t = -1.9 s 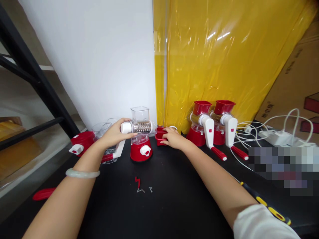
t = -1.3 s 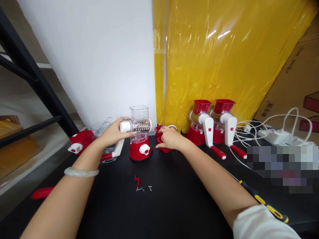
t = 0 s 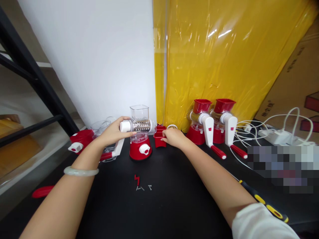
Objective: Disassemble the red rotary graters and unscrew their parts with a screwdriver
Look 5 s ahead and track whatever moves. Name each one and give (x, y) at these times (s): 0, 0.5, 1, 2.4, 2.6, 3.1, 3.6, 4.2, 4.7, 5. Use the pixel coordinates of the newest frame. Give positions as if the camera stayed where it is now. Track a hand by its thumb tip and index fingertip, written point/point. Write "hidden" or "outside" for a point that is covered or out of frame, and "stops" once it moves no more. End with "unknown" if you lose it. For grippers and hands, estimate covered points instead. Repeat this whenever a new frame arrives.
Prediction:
red plastic food pusher: (160, 140) (160, 140) hidden (167, 139) stops
red grater base with white knob: (141, 150) (140, 150) (154, 157) (188, 181) (186, 181) (187, 182) (186, 182) (186, 180) (184, 182) (184, 183)
clear plastic grater housing: (141, 121) (141, 120) (152, 119) (195, 143) stops
metal grating drum with white ends: (142, 125) (142, 126) (153, 127) (196, 152) stops
white crank handle with red grip: (122, 137) (122, 137) (127, 144) (170, 148) (169, 149) (170, 150) (169, 151) (169, 150) (169, 150) (170, 147)
small clear plastic mounting plate: (140, 139) (140, 139) (153, 143) (189, 168) (188, 169) stops
left hand: (136, 133)/(132, 120) (135, 134)/(132, 120) (143, 137)/(142, 118) (177, 154)/(173, 146) (175, 151)/(171, 145) (175, 152)/(171, 145) (174, 153)/(171, 146) (173, 157)/(171, 148) (176, 149)/(172, 149) (178, 143)/(174, 149)
right hand: (162, 139)/(165, 138) (161, 140)/(164, 139) (164, 126)/(163, 129) (203, 159)/(198, 155) (202, 159)/(197, 154) (202, 160)/(197, 152) (202, 160)/(197, 153) (202, 162)/(197, 154) (200, 165)/(194, 154) (199, 167)/(187, 153)

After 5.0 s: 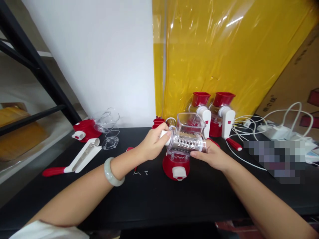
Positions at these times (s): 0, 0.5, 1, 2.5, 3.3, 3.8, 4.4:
metal grating drum with white ends: (188, 143) (188, 143) (187, 143) (186, 142) (184, 141) (203, 145) (202, 111)
white crank handle with red grip: (164, 136) (163, 139) (162, 142) (166, 143) (129, 138) (135, 149) (137, 148)
left hand: (172, 132)/(168, 138) (171, 135)/(167, 140) (171, 135)/(167, 141) (167, 134)/(165, 139) (137, 113)/(140, 122) (137, 120)/(140, 133) (154, 142)/(147, 138)
right hand: (190, 154)/(181, 142) (191, 154)/(183, 143) (191, 154)/(183, 143) (189, 153)/(181, 143) (186, 152)/(181, 144) (213, 139)/(202, 142) (194, 98)/(196, 101)

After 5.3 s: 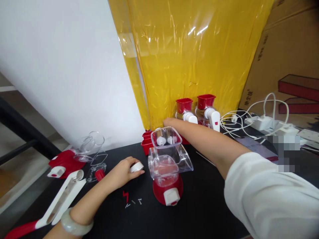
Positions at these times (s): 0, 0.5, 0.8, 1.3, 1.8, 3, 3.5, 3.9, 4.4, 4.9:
red grater base with white knob: (168, 190) (168, 190) (169, 191) (170, 191) (169, 190) (169, 183) (168, 184) (168, 184) (169, 184) outside
clear plastic grater housing: (168, 152) (168, 152) (169, 157) (169, 157) (167, 150) (186, 159) (187, 161) stops
white crank handle with red grip: (125, 173) (120, 183) stops
opened white crank handle with red grip: (51, 210) (51, 210) (51, 210) (51, 210) (51, 210) (51, 210) (51, 210) (51, 210) (51, 210) (46, 220)
small clear plastic mounting plate: (166, 175) (166, 175) (166, 175) (168, 176) (166, 164) (190, 167) (191, 167) (193, 168) stops
left hand: (144, 171)/(142, 167) (146, 188)/(148, 168) (165, 211)/(158, 177) (173, 219)/(158, 179) (171, 216)/(153, 170) (158, 192)/(164, 185) (141, 199)/(142, 197) (136, 183)/(141, 172) (170, 207)/(168, 164) outside
right hand: (156, 118)/(157, 117) (157, 101)/(164, 107) (148, 158)/(164, 134) (154, 151)/(159, 137) (179, 139)/(154, 130) (190, 152)/(174, 143) (192, 153)/(176, 144) (194, 154)/(176, 143) (189, 161)/(174, 152) (107, 209)/(90, 206)

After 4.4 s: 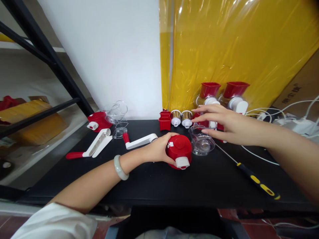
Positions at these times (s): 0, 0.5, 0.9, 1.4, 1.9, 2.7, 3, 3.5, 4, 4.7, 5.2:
red grater base with white knob: (179, 151) (61, 149) (67, 140) (78, 139) stops
clear plastic grater housing: (202, 139) (202, 139) (202, 139) (202, 139) (202, 139) (203, 132) (180, 127) (132, 115) (138, 116) (137, 119) (137, 119)
opened white crank handle with red grip: (91, 149) (87, 153) (85, 156) (89, 156) stops
black and yellow screwdriver: (247, 172) (247, 172) (247, 172) (247, 172) (245, 172) (242, 173) (234, 167) (196, 135) (188, 144) (192, 138) (193, 139)
small clear plastic mounting plate: (201, 149) (201, 149) (201, 149) (201, 149) (200, 147) (200, 145) (184, 135) (138, 120) (141, 122) (144, 122) (145, 123)
left hand: (177, 166)/(182, 136) (69, 158)/(45, 136) (79, 142)/(52, 133) (87, 141)/(68, 132) (87, 135)/(59, 120) (220, 148)/(196, 126) (184, 126)/(180, 122) (116, 117)/(130, 110) (118, 118)/(136, 112) (128, 119)/(131, 119) (129, 121)/(132, 123)
right hand: (205, 133)/(192, 124) (134, 150)/(122, 146) (80, 164)/(81, 152) (88, 165)/(87, 156) (136, 148)/(132, 138) (241, 173)/(244, 173) (235, 169)/(237, 168) (199, 137)/(196, 129) (193, 149)/(190, 141) (197, 142)/(194, 135) (198, 139)/(195, 133)

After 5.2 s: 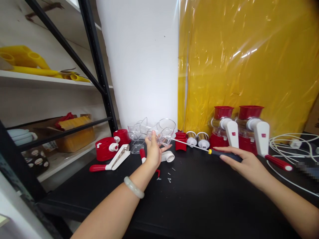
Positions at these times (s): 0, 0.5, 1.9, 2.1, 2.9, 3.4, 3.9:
right hand: (222, 154)/(216, 149) (230, 150)/(227, 159) (239, 144)/(229, 141) unknown

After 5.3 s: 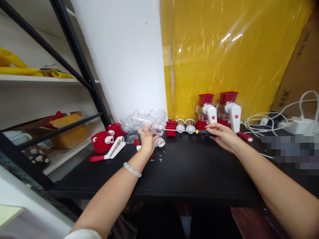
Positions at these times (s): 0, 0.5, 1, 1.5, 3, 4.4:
clear plastic grater housing: (151, 121) (154, 123) (152, 122) (146, 114) (147, 122) (137, 122)
small clear plastic mounting plate: (158, 129) (168, 138) (168, 146) (167, 148) stops
left hand: (145, 123)/(146, 127) (150, 123)/(149, 128) (150, 122)/(147, 127) (153, 123)/(142, 119) (141, 118)/(137, 116) (136, 127)/(139, 124)
right hand: (207, 130)/(207, 128) (211, 128)/(215, 127) (210, 129)/(214, 128) stops

